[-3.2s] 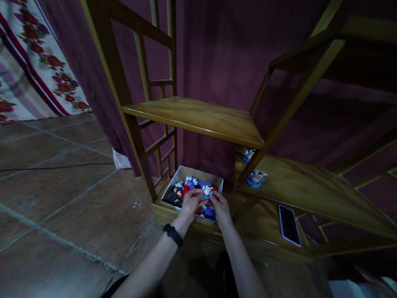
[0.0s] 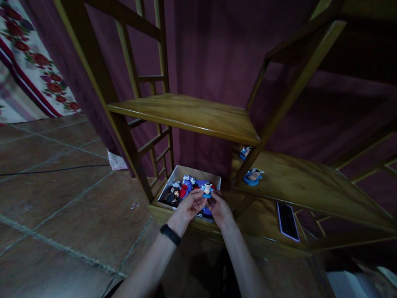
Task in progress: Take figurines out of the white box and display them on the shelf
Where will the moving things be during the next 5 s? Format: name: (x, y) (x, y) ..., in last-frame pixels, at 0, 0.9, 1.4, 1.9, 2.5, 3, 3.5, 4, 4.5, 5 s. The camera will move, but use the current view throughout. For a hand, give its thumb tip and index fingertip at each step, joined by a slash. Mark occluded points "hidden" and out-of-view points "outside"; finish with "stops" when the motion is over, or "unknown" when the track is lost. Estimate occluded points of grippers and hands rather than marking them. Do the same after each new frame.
left hand: (204, 193)/(201, 191) (202, 193)/(201, 191) (204, 192)/(202, 185) (207, 191)/(205, 186) (207, 191)/(206, 185) (202, 190)/(203, 188) (204, 191)/(202, 190) stops

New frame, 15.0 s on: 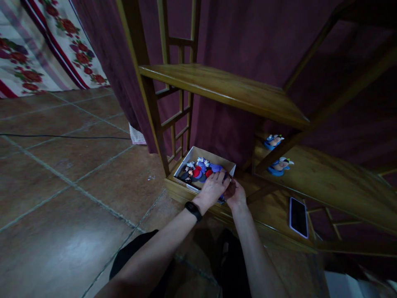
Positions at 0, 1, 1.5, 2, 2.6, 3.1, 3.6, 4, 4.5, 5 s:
small figurine with blue base: hidden (223, 175) (223, 175) (220, 181) (230, 237) (222, 236) (228, 237) (228, 238) (219, 235) (221, 228)
left hand: (224, 184)/(230, 178) (225, 176)/(223, 173) (221, 177)/(219, 174) (215, 182)/(216, 179) (231, 238)/(229, 236) (217, 233)/(217, 234) (224, 231)/(223, 231) (227, 235)/(226, 232) (226, 240)/(223, 232) (230, 238)/(225, 229)
right hand: (231, 179)/(229, 176) (229, 177)/(227, 175) (229, 178)/(228, 176) (228, 185)/(224, 180) (238, 245)/(231, 231) (230, 247)/(225, 234) (236, 247)/(232, 234) (233, 248)/(230, 233) (229, 244)/(223, 234) (228, 236)/(224, 226)

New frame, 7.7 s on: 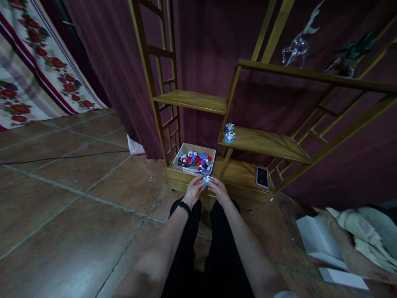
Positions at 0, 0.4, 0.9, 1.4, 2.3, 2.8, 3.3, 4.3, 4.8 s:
small figurine with blue base: (207, 180) (206, 178) (208, 179) (207, 177) (207, 178) (207, 179) (206, 178) (213, 180) (216, 182)
left hand: (206, 183)/(204, 177) (207, 183)/(207, 180) (205, 181)/(207, 180) (205, 181)/(207, 180) (205, 181)/(207, 179) (206, 182)/(208, 181) (208, 184)/(206, 178) (210, 187)/(212, 177) (211, 190)/(214, 180)

